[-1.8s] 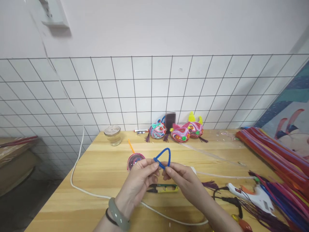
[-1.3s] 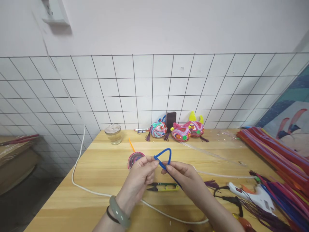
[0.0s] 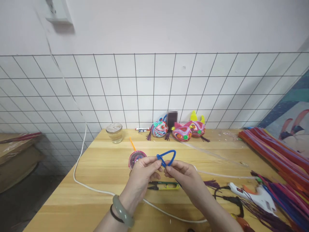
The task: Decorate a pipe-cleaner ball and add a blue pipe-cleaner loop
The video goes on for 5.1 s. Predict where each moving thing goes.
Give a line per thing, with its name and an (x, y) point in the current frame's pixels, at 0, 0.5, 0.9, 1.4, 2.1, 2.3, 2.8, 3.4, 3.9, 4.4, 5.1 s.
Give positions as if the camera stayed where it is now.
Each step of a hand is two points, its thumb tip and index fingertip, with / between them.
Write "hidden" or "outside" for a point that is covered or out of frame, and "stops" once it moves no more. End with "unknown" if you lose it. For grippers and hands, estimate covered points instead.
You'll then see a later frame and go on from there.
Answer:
blue pipe-cleaner loop: (166, 159) (166, 159) (166, 159) (166, 159) (165, 159) (165, 159) (164, 159) (163, 159) (162, 159) (161, 162) (162, 164)
left hand: (163, 161)/(165, 162) (163, 162)/(164, 160) (163, 162)/(164, 162) (163, 161)/(163, 163) (162, 161)/(162, 164) (162, 161)/(162, 163) (163, 162)/(163, 163) (164, 162)/(163, 166) (161, 161)/(159, 163) (160, 163)/(158, 164) (162, 164)/(160, 166)
right hand: (165, 167)/(161, 165) (165, 167)/(164, 172) (165, 167)/(162, 171) (165, 167)/(164, 172) (165, 166)/(167, 175) (165, 167)/(171, 178) (166, 166)/(168, 177) (166, 166)/(168, 177) (165, 164)/(166, 177) (166, 177)/(166, 172) (166, 175)/(161, 175)

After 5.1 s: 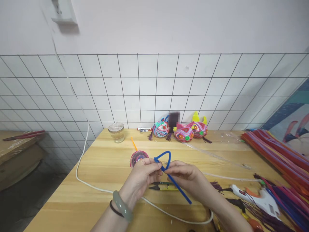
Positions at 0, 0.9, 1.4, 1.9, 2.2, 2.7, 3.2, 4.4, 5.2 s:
blue pipe-cleaner loop: (164, 164) (166, 163) (166, 161) (146, 148) (145, 148) (156, 158) (165, 165) (169, 166) (173, 164)
left hand: (164, 164)/(162, 165) (167, 164)/(163, 167) (165, 163)/(164, 163) (148, 150)/(146, 150) (147, 151)/(145, 149) (157, 160)/(156, 158) (166, 168)/(165, 166) (169, 170)/(170, 169) (173, 173)/(175, 174)
right hand: (168, 175)/(163, 175) (166, 170)/(167, 176) (172, 163)/(170, 171) (195, 171)/(202, 183) (190, 182)/(199, 192) (186, 175)/(180, 168) (174, 179)/(164, 174) (173, 178)/(167, 178) (174, 175)/(174, 180)

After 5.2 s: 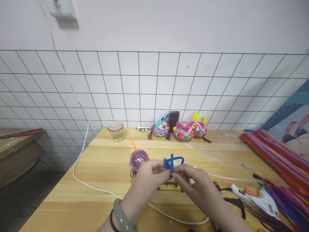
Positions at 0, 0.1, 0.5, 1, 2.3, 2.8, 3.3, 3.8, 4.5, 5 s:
blue pipe-cleaner loop: (173, 164) (173, 163) (175, 163) (176, 162) (170, 160) (173, 161) (175, 162) (174, 162) (171, 157) (175, 159)
left hand: (173, 173)/(176, 174) (173, 172)/(176, 172) (176, 175)/(181, 169) (176, 170)/(178, 167) (170, 162)/(172, 164) (173, 165)/(175, 167) (167, 158)/(170, 163) (167, 161)/(168, 166) (164, 160)/(164, 161) (168, 163)/(169, 163)
right hand: (174, 175)/(174, 180) (173, 174)/(174, 179) (174, 173)/(174, 177) (175, 172)/(173, 176) (175, 166)/(176, 161) (174, 169)/(174, 177) (178, 168)/(180, 178) (176, 169)/(180, 178) (182, 160)/(180, 171) (179, 164)/(180, 175)

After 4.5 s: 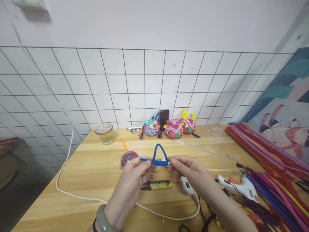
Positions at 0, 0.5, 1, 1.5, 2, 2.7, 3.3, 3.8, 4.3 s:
blue pipe-cleaner loop: (160, 157) (163, 159) (164, 159) (167, 161) (169, 160) (169, 161) (168, 165) (167, 168) (167, 165)
left hand: (152, 160)/(153, 162) (156, 163)/(158, 163) (157, 165)/(158, 165) (162, 168)/(161, 166) (161, 165)/(162, 167) (158, 166)/(161, 171) (157, 164)/(162, 174) (160, 168)/(157, 171) (158, 166)/(156, 167)
right hand: (169, 159)/(169, 170) (167, 164)/(169, 174) (166, 163)/(166, 171) (165, 165)/(165, 172) (166, 164)/(167, 173) (167, 165)/(167, 173) (166, 171)/(164, 177) (166, 174)/(164, 180) (164, 173)/(163, 173)

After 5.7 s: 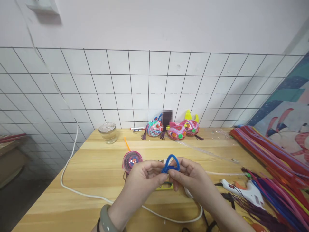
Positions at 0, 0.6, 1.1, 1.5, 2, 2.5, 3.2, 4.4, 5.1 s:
blue pipe-cleaner loop: (171, 164) (169, 163) (167, 162) (168, 162) (167, 163) (163, 160) (166, 161) stops
left hand: (172, 176)/(172, 168) (168, 171)/(169, 171) (166, 169)/(163, 167) (165, 167)/(164, 167) (168, 168)/(168, 171) (162, 164)/(162, 167) (162, 165)/(162, 167) (166, 168)/(165, 171) (167, 171)/(167, 169)
right hand: (168, 172)/(169, 171) (167, 170)/(169, 174) (168, 169)/(167, 174) (169, 168)/(169, 175) (168, 169)/(169, 178) (172, 163)/(166, 167) (169, 166)/(168, 176) (167, 170)/(163, 171) (166, 169)/(166, 175)

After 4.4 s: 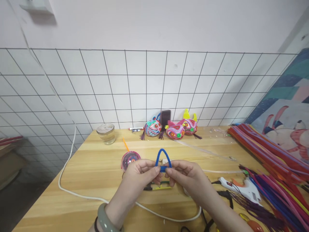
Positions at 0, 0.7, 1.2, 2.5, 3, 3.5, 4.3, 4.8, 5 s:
blue pipe-cleaner loop: (163, 161) (163, 161) (163, 161) (131, 143) (130, 142) (139, 148) (157, 175) (168, 185) (170, 190)
straight blue pipe cleaner: hidden hidden hidden hidden hidden (246, 168) (178, 162) (197, 168) (192, 175)
left hand: (163, 168)/(163, 170) (165, 170)/(165, 169) (164, 170)/(164, 166) (137, 150)/(134, 148) (135, 149)/(134, 148) (143, 155)/(142, 152) (158, 178)/(160, 173) (155, 185)/(173, 177) (157, 187)/(174, 181)
right hand: (164, 170)/(161, 171) (164, 169)/(164, 175) (165, 167)/(166, 176) (178, 172)/(177, 178) (265, 185)/(264, 190) (245, 172)/(238, 171) (185, 165)/(177, 167) (178, 168)/(174, 171) (171, 179)/(163, 177)

